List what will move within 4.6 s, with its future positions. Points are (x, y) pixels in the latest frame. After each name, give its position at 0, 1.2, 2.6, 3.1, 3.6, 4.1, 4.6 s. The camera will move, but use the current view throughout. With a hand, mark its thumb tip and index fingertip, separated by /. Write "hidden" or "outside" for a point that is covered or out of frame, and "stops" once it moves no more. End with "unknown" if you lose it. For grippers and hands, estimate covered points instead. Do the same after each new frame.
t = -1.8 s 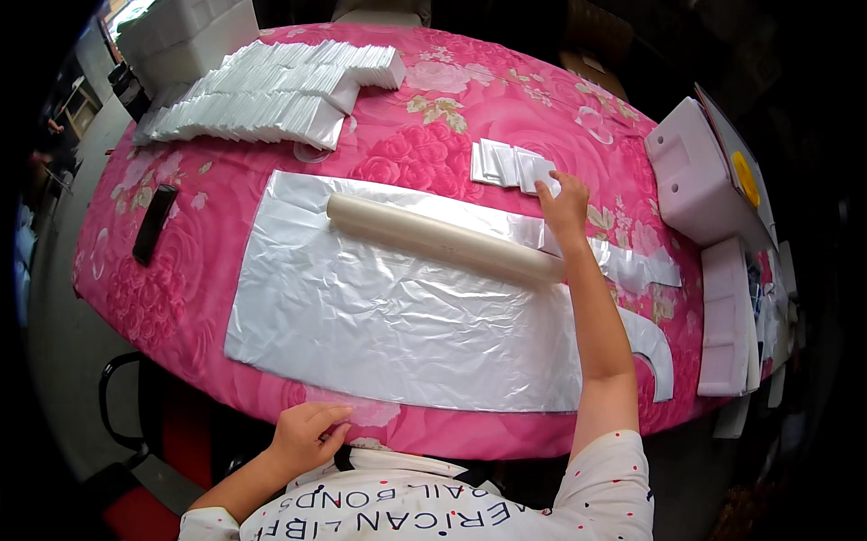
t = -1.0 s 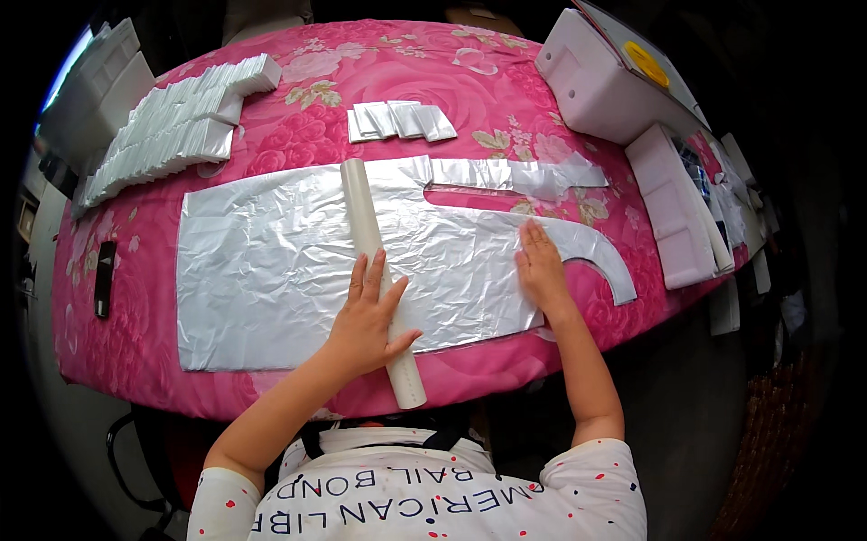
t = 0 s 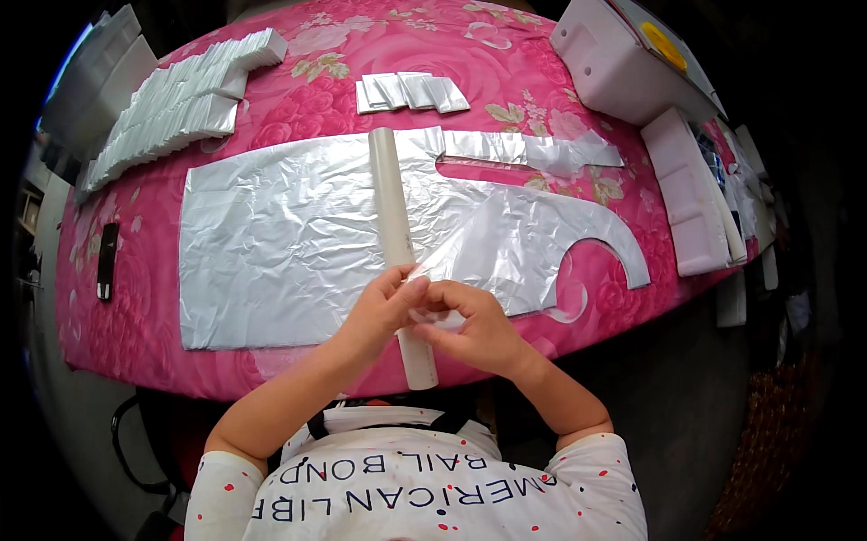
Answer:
cream plastic tube: (400, 257) (427, 264) (424, 258) (424, 258) (398, 264) (232, 278) (203, 279)
white plastic apron: (406, 243) (376, 234) (348, 220) (273, 240) (291, 242) (213, 265) (199, 267)
left hand: (421, 289)/(419, 269) (407, 287)/(406, 240) (409, 286)/(403, 239) (417, 284)/(407, 238) (347, 280)/(329, 222) (191, 371)/(176, 336) (233, 382)/(208, 348)
right hand: (423, 327)/(420, 302) (438, 333)/(451, 336) (223, 233)/(217, 212) (292, 297)/(272, 253) (377, 294)/(356, 247) (236, 297)/(219, 268) (185, 271)/(193, 220)

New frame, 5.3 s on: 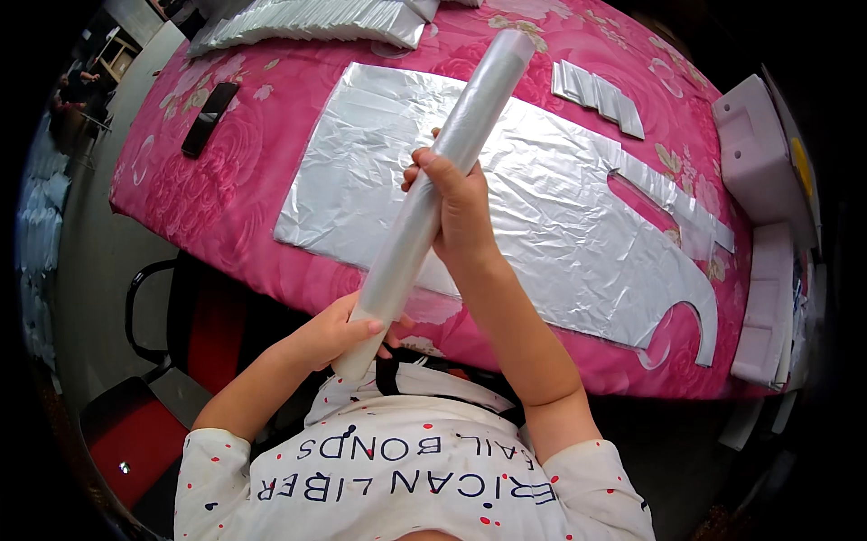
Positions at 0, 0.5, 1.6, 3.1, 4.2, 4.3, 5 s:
cream plastic tube: (431, 200) (423, 280) (418, 286) (489, 259) (631, 193) (635, 197) (545, 151)
white plastic apron: (442, 179) (445, 260) (443, 264) (515, 225) (527, 225) (527, 226) (517, 242)
left hand: (382, 319)/(402, 299) (374, 324)/(387, 349) (373, 341)/(387, 358) (457, 278)/(477, 241) (492, 361)/(517, 292) (489, 359)/(517, 290) (474, 363)/(503, 330)
right hand: (417, 158)/(429, 138) (549, 158)/(545, 154) (509, 195)/(506, 197) (581, 159)/(578, 162) (637, 251)/(649, 216) (644, 253)/(656, 217) (574, 180)/(564, 146)

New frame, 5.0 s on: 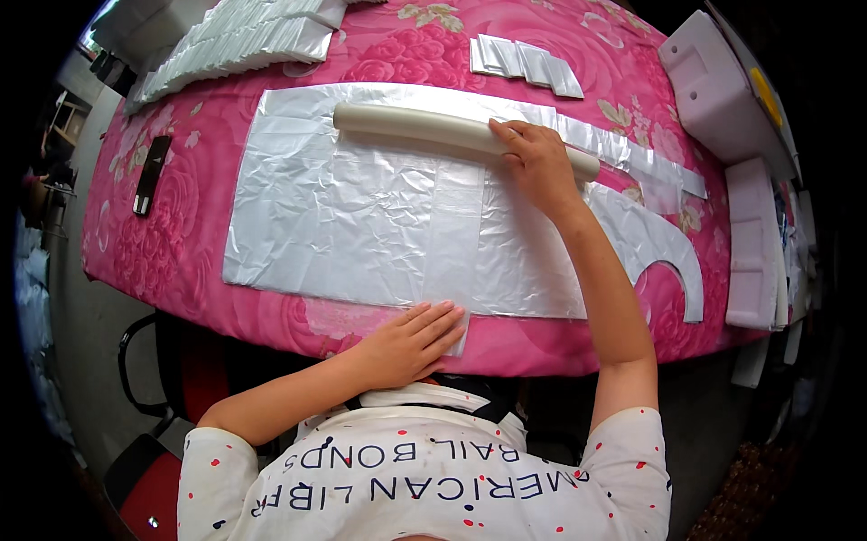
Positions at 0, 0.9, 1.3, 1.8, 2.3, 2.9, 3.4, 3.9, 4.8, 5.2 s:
white plastic apron: (459, 237) (453, 266) (458, 199) (460, 200) (460, 201) (452, 254) (448, 223) (456, 225) (392, 333) (335, 337)
left hand: (440, 366)/(463, 328) (426, 354)/(446, 255) (443, 251)/(421, 198) (468, 293)/(456, 225) (439, 248)/(444, 238) (434, 315)/(447, 271) (434, 233)/(407, 187) (476, 268)/(451, 195) (383, 369)/(401, 302) (337, 357)/(345, 315)
right hand: (511, 158)/(492, 125) (478, 279)/(460, 260) (478, 225)/(480, 244) (470, 236)/(481, 235) (480, 238)/(465, 201) (476, 277)/(458, 265) (466, 225)/(476, 244) (467, 224)/(476, 245) (503, 273)/(504, 271) (421, 325)/(418, 304)

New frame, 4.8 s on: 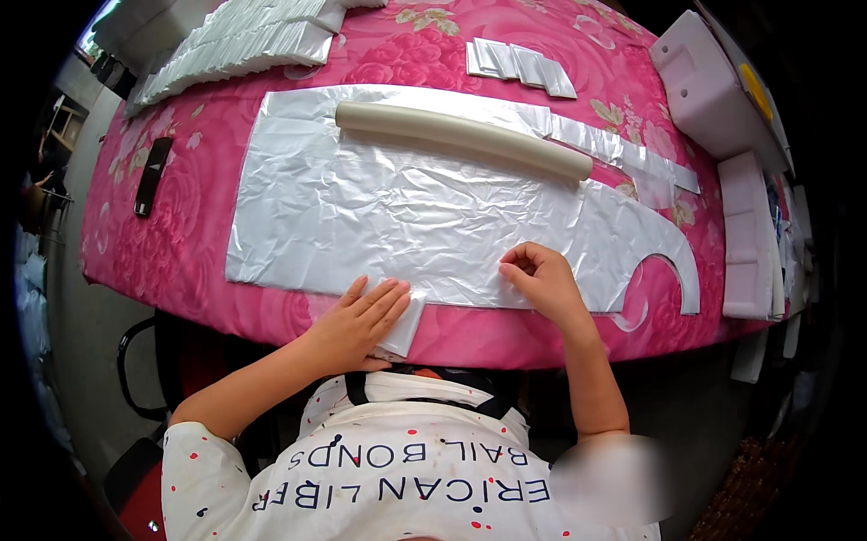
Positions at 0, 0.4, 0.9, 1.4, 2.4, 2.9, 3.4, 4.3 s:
cream plastic tube: (469, 134) (469, 134) (469, 134) (469, 134) (491, 232) (497, 229) (502, 227) (527, 249)
white plastic apron: (397, 326) (342, 329) (462, 227) (561, 81) (569, 82) stops
white plastic apron: (420, 203) (420, 203) (420, 203) (420, 203) (420, 203) (578, 219) (499, 214) (477, 198)
left hand: (386, 364)/(404, 297) (342, 351)/(350, 309) (378, 346)/(400, 304) (398, 347)/(413, 308) (508, 296)/(516, 239) unknown
right hand: (504, 268)/(505, 267) (426, 318)/(422, 298) (500, 228)/(500, 219) (558, 90)/(563, 84) (639, 245)/(648, 225) (682, 262)/(685, 259) (483, 324)/(485, 303) (500, 359)/(520, 359)

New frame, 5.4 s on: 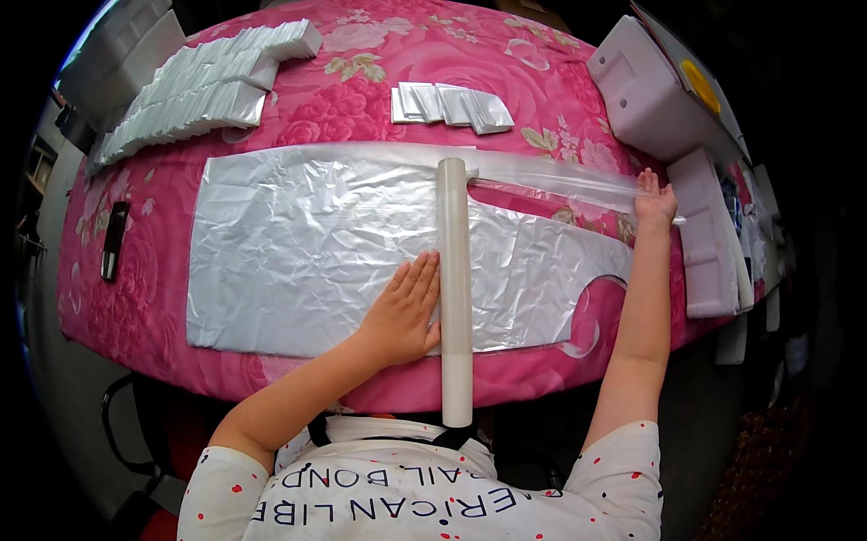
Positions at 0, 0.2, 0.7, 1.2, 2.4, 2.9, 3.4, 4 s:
cream plastic tube: (455, 291) (455, 291) (455, 291) (455, 291) (455, 291) (340, 291) (267, 292) (216, 287)
white plastic apron: (400, 243) (405, 243) (353, 244) (354, 253) (346, 251) (298, 247) (268, 259) (237, 250)
right hand: (674, 187)/(659, 180) (667, 147)/(652, 133) (363, 296)/(351, 201) (519, 210)/(528, 161) (468, 340)/(469, 288) (286, 400)/(260, 357) (293, 311)/(270, 272) (208, 268)/(230, 210)

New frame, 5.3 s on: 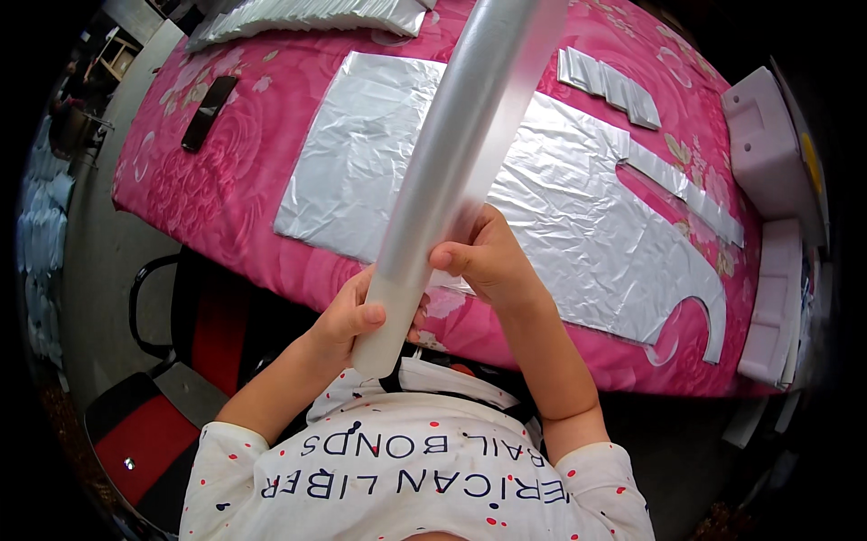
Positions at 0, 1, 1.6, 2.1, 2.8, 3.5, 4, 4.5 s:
cream plastic tube: (440, 169) (419, 276) (414, 286) (384, 337) (489, 231) (536, 216) (535, 271) (536, 126)
white plastic apron: (457, 128) (445, 251) (442, 259) (585, 215) (516, 211) (509, 211) (517, 221) (511, 228)
left hand: (381, 311)/(420, 277) (372, 331)/(382, 347) (373, 344)/(381, 351) (310, 378)/(323, 367) (467, 330)/(494, 273) (468, 359)/(493, 291) (486, 361)/(511, 302) (477, 358)/(507, 322)
right hand: (436, 264)/(412, 222) (543, 188)/(540, 184) (521, 177)/(520, 183) (661, 173)/(657, 177) (582, 145)/(579, 153) (561, 248)/(565, 211) (571, 290)/(568, 253) (559, 145)/(553, 115)

